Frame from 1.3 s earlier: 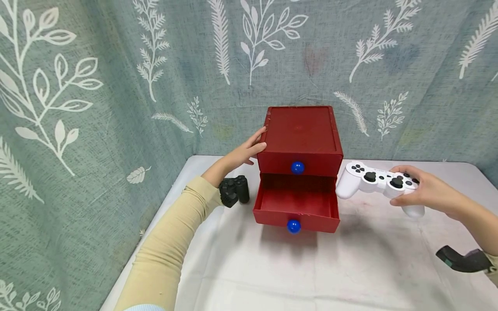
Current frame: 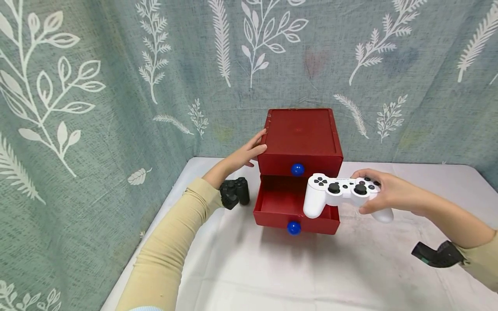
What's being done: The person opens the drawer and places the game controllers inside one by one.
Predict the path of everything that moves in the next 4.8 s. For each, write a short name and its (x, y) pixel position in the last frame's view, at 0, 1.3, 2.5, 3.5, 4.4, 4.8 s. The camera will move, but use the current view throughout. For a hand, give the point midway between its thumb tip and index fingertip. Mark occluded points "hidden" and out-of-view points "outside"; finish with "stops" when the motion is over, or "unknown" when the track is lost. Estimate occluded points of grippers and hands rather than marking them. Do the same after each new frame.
white game controller: (346, 190) (309, 190) (292, 195) stops
right hand: (345, 195) (309, 195) (292, 197) (294, 198) (301, 197) (298, 202)

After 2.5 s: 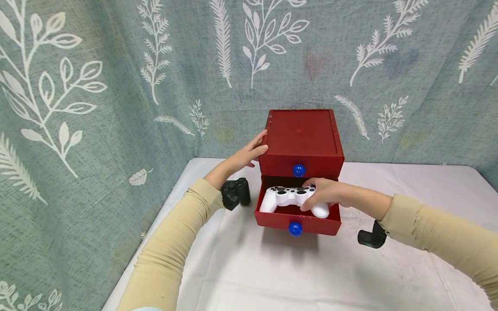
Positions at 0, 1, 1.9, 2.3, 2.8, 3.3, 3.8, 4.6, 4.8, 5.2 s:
right hand: (293, 198) (295, 199) (302, 197) (300, 203) (297, 218) (293, 234) (286, 234) (282, 231) (283, 229) (284, 226)

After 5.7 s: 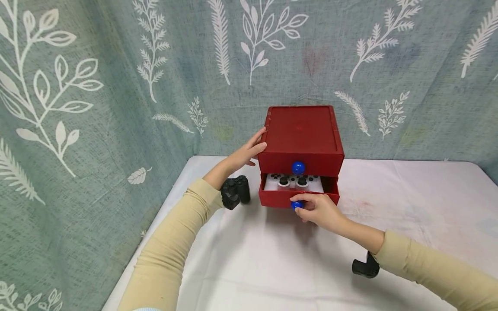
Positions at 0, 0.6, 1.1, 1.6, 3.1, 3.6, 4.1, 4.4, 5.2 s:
red drawer with blue knob: (298, 200) (298, 186) stops
red drawer with blue knob: (300, 164) (300, 164) (300, 164) (300, 164) (300, 164) (298, 165) (299, 165) (299, 168) (298, 175)
right hand: (283, 207) (284, 192) (284, 188) (285, 188) (287, 170) (284, 169) (284, 170) (284, 173) (283, 181)

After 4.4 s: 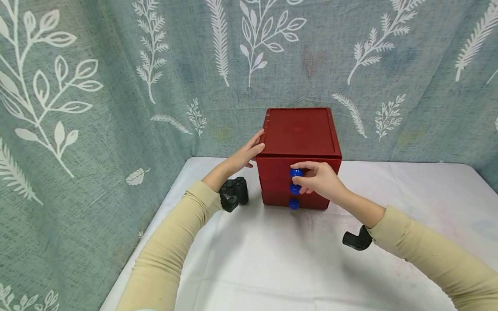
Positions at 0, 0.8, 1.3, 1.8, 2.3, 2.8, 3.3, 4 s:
red drawer with blue knob: (297, 169) (297, 176) (296, 181) (297, 188) (296, 194) (296, 201) stops
right hand: (282, 174) (282, 182) (281, 188) (281, 195) (280, 204) (280, 212) (283, 213) (297, 178)

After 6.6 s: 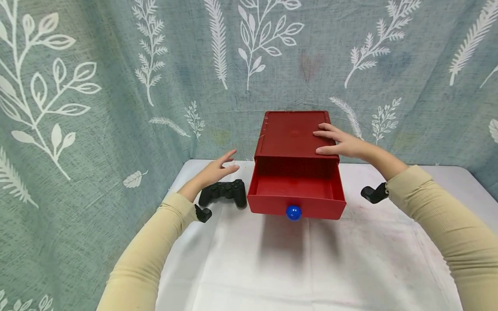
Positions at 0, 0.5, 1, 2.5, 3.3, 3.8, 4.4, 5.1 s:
black game controller: (223, 190) (223, 190) (223, 190) (222, 191) (205, 169) (196, 157) (224, 147) (263, 158)
left hand: (229, 157) (212, 175) (204, 186) (202, 190) (183, 170) (175, 159) (200, 150) (236, 156)

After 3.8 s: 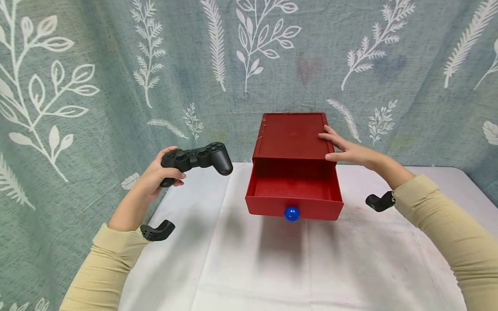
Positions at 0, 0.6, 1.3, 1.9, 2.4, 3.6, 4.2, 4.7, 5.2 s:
black game controller: (195, 158) (222, 148) (260, 159) (273, 165) (280, 172) (293, 179) (301, 183) stops
left hand: (173, 160) (198, 151) (234, 157) (248, 159) (257, 164) (264, 170) (263, 175) stops

